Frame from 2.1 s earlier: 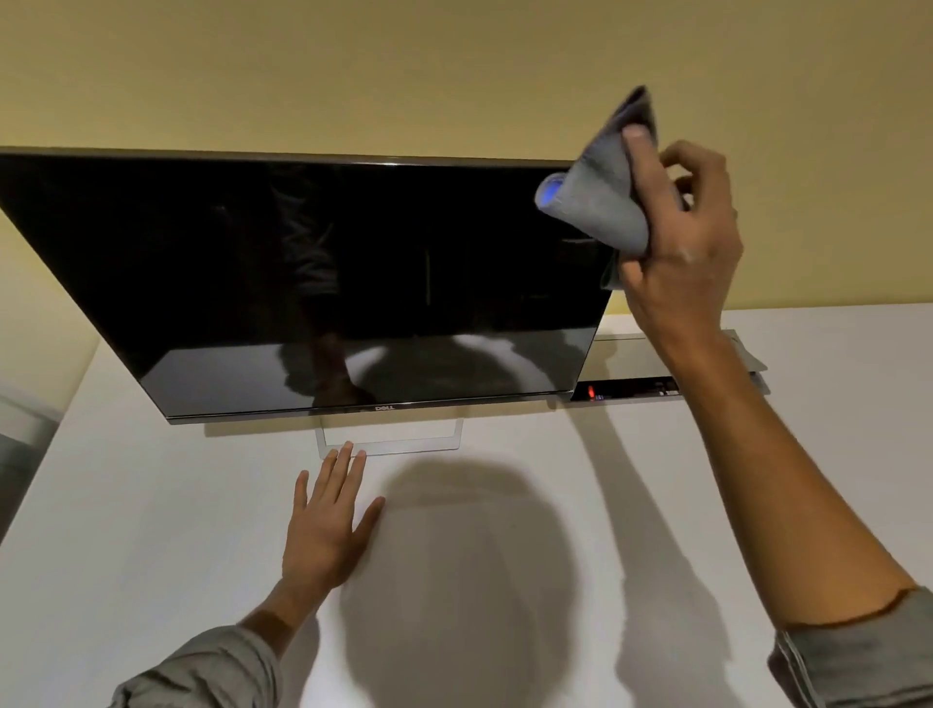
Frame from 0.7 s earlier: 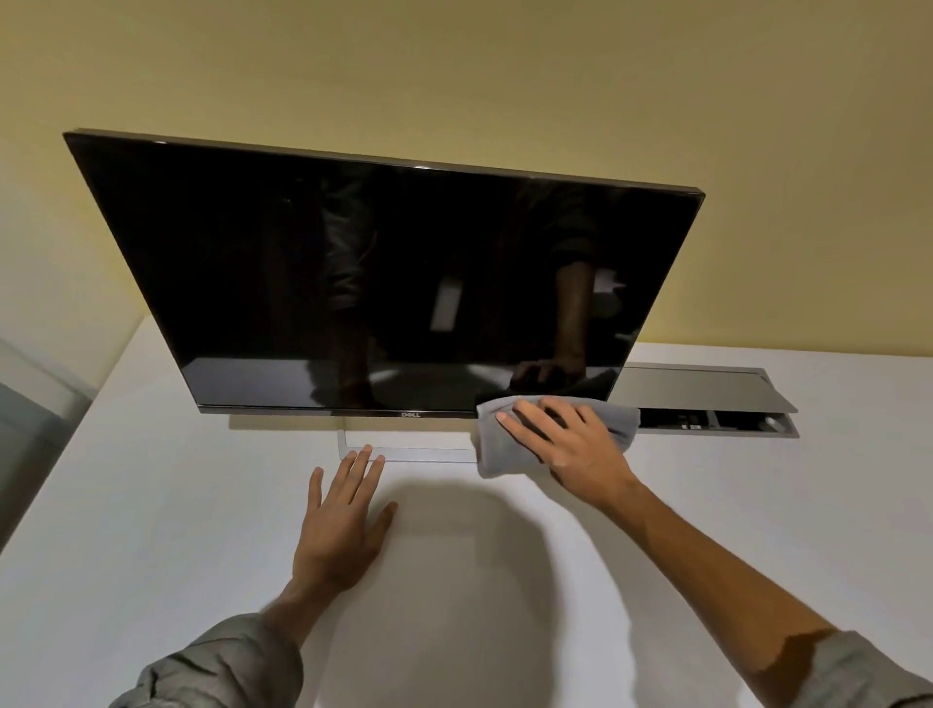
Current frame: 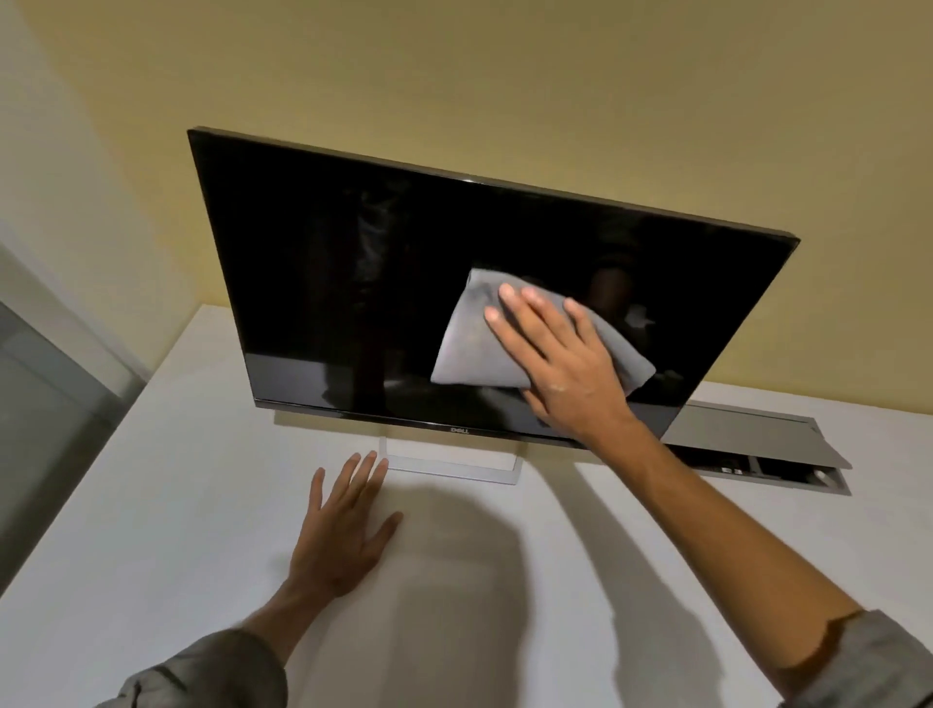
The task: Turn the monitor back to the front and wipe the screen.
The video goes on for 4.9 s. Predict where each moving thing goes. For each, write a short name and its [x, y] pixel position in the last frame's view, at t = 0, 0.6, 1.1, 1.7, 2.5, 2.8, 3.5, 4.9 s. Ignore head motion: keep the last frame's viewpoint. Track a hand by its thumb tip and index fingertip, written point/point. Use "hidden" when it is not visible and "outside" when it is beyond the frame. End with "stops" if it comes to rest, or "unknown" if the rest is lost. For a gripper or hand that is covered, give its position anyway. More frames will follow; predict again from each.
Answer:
gray microfiber cloth: [525, 336] [246, 187] [417, 255] [732, 287] [567, 419] [655, 270] [404, 418] [330, 447]
right hand: [522, 359]/[500, 305] [285, 195]/[202, 138] [433, 259]/[410, 193] [750, 316]/[785, 232] [578, 416]/[549, 375] [653, 292]/[656, 219] [384, 430]/[358, 408] [299, 486]/[313, 427]

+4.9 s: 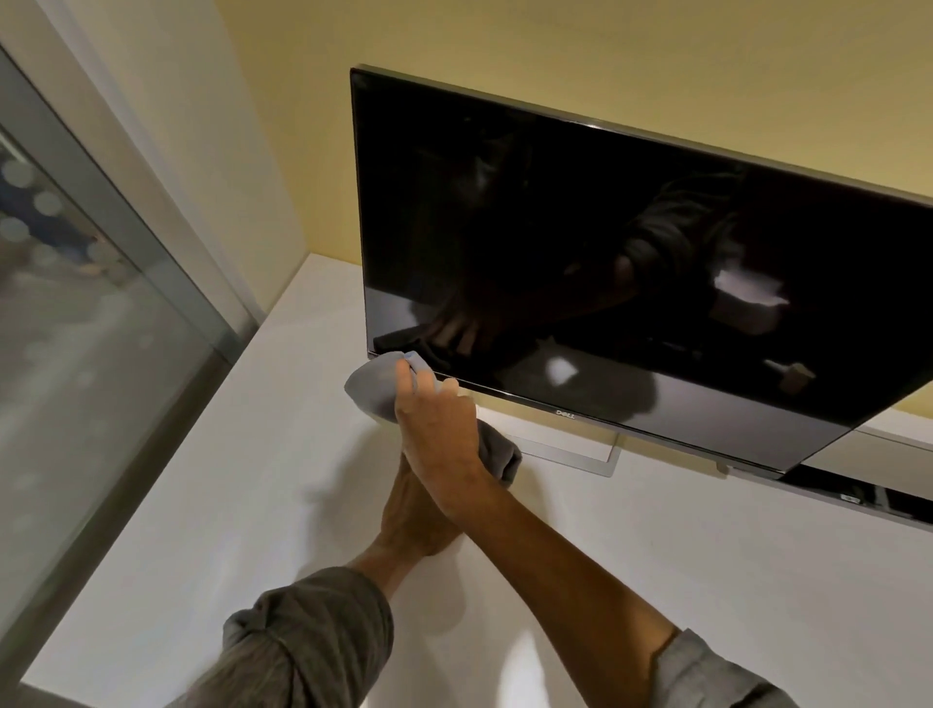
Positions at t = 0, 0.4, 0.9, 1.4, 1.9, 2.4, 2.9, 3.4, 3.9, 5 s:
gray microfiber cloth: [426, 412] [496, 441] [609, 480] [703, 517] [752, 528] [753, 532] [573, 476] [452, 438] [395, 415] [509, 455]
left hand: [483, 471]/[462, 450] [486, 482]/[475, 435] stops
right hand: [394, 446]/[411, 390] [471, 454]/[483, 408] [591, 460]/[599, 402] [674, 492]/[702, 434] [723, 513]/[748, 476] [731, 516]/[758, 462] [562, 465]/[572, 405] [445, 424]/[440, 378] [374, 418]/[373, 372] [491, 438]/[494, 379]

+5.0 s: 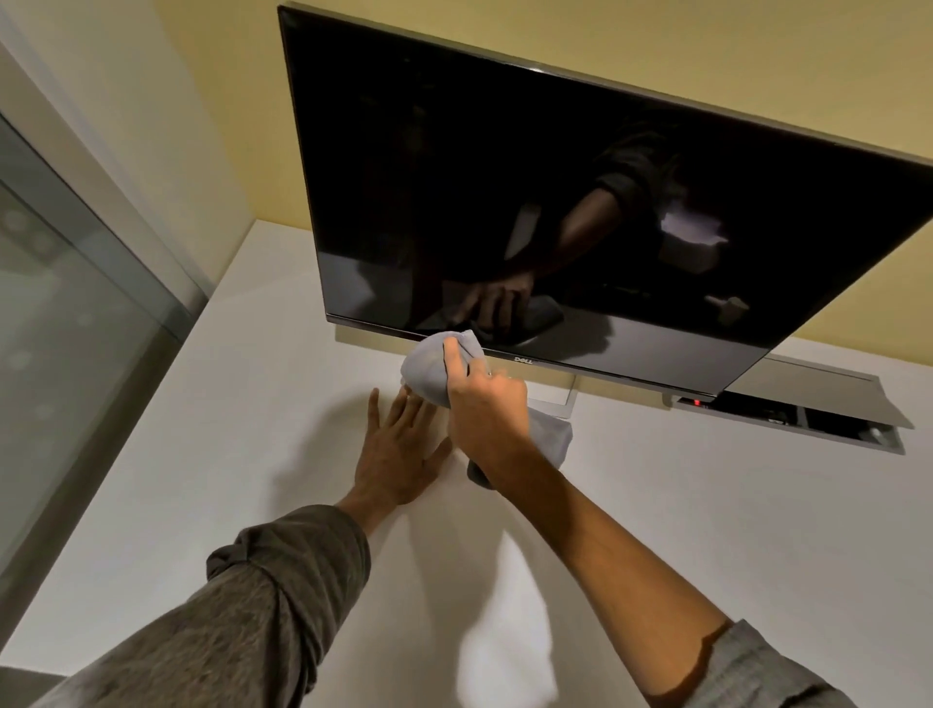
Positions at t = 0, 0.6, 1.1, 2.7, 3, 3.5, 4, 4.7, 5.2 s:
gray microfiber cloth: [475, 401] [593, 433] [688, 454] [703, 450] [708, 447] [708, 445] [642, 491] [743, 430] [700, 432]
left hand: [456, 433]/[443, 388] [468, 441]/[446, 394] stops
right hand: [458, 387]/[457, 330] [577, 424]/[586, 359] [667, 434]/[693, 393] [692, 442]/[718, 394] [685, 435]/[717, 400] [692, 444]/[718, 388] [635, 462]/[639, 409] [754, 439]/[778, 398] [688, 427]/[720, 398]

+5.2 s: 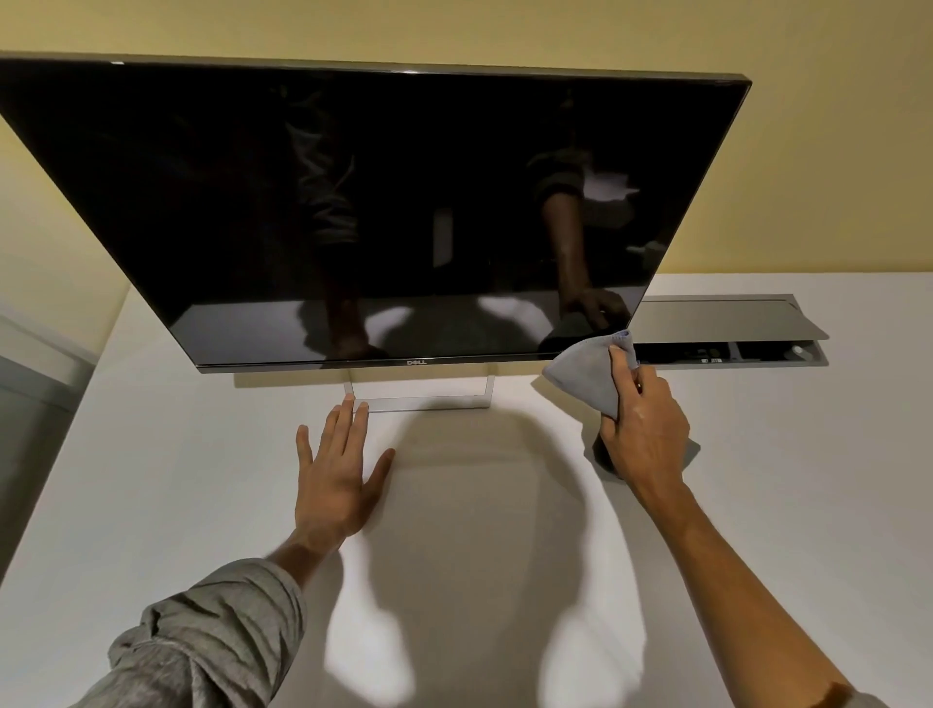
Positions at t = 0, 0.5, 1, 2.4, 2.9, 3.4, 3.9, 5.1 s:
gray microfiber cloth: [609, 394] [609, 402] [601, 408] [516, 411] [589, 410] [561, 404] [593, 408] [242, 412]
left hand: [385, 450]/[360, 409] [386, 448]/[360, 408] [386, 450]/[361, 409] [386, 447]/[360, 407] [386, 448]/[361, 408] [385, 448]/[360, 408] [385, 448]/[360, 410] [392, 458]/[375, 468]
right hand: [596, 391]/[624, 355] [597, 402]/[617, 354] [596, 412]/[613, 357] [512, 408]/[512, 359] [582, 398]/[593, 342] [564, 413]/[555, 354] [587, 408]/[591, 350] [216, 407]/[200, 349]

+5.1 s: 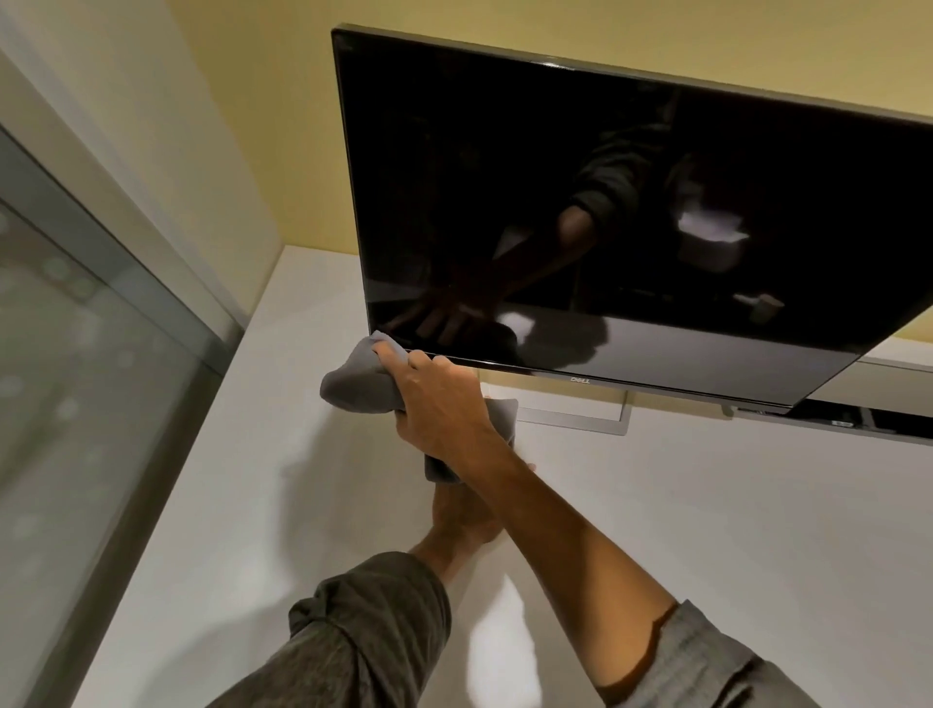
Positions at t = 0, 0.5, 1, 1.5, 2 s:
gray microfiber cloth: [408, 400] [557, 436] [781, 506] [886, 559] [862, 510]
left hand: [529, 470]/[507, 477] [533, 468]/[503, 427] [675, 518]/[652, 508] [872, 533]/[846, 537] [755, 549]/[689, 515]
right hand: [383, 391]/[381, 332] [538, 426]/[548, 370] [780, 482]/[763, 473] outside/[856, 498] [857, 511]/[891, 465]

